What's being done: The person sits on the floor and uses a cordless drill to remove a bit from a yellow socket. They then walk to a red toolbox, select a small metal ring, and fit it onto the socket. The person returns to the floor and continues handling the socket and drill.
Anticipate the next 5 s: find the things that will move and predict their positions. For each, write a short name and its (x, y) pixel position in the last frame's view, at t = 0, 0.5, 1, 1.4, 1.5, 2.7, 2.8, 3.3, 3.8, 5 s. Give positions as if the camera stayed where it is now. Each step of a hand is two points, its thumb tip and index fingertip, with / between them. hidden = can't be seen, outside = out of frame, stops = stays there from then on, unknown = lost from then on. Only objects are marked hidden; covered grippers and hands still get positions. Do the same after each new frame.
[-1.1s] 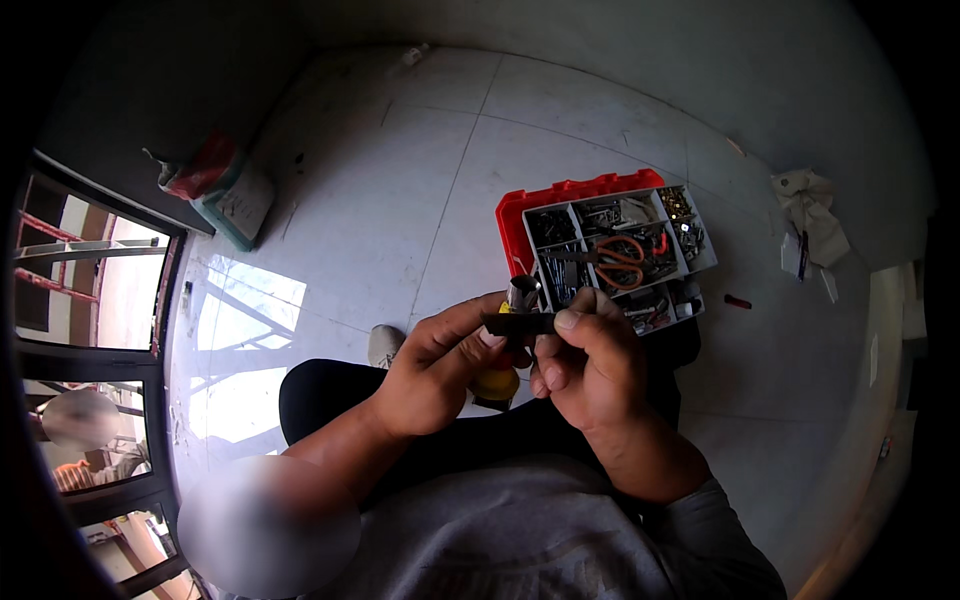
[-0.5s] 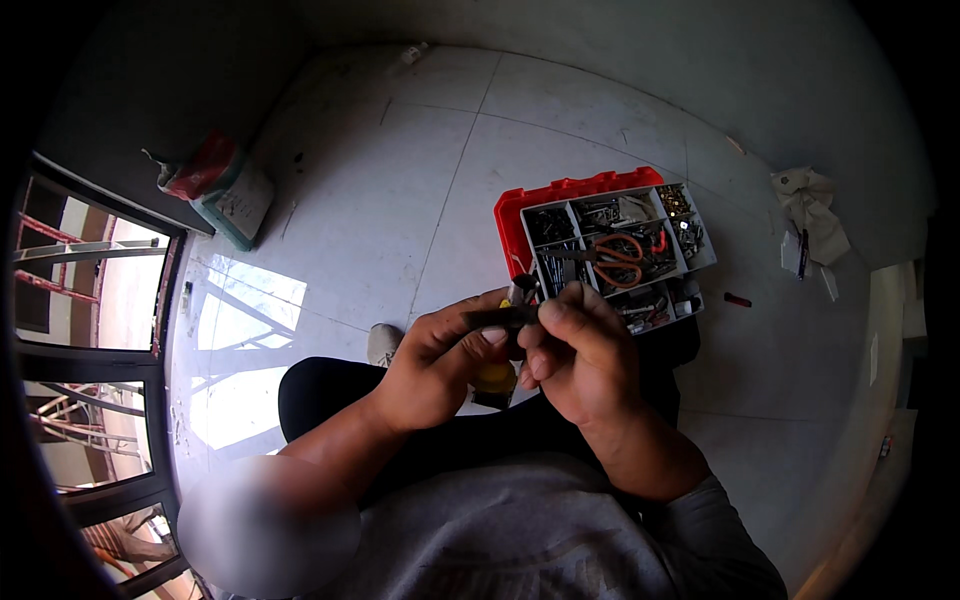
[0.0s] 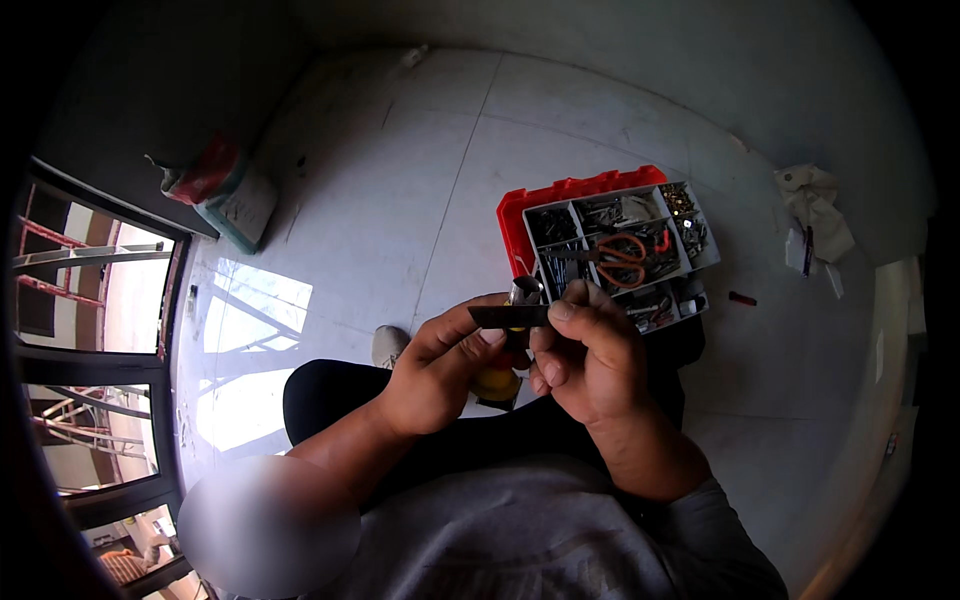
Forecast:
left hand: (493, 330)/(525, 311) (486, 339)/(522, 324) (515, 353)/(531, 316) (508, 354)/(519, 325) (509, 352)/(522, 322) (517, 358)/(536, 337) (515, 358)/(536, 342) (505, 354)/(532, 324) (509, 355)/(534, 321) (503, 354)/(530, 332)

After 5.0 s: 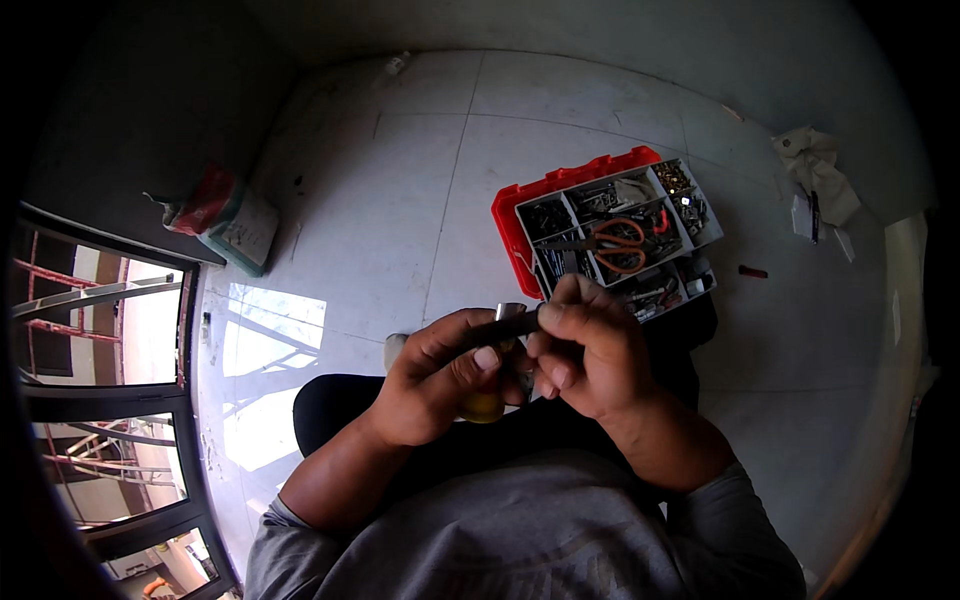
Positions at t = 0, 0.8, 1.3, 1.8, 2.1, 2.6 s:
flat dark metal file: (507, 327) (503, 323) (496, 328) (500, 320) (493, 335) (488, 337)
right hand: (557, 305)/(563, 316) (559, 301)/(563, 314) (545, 307)/(554, 317) (550, 302)/(557, 313) (542, 313)/(548, 322) (539, 313)/(546, 324)

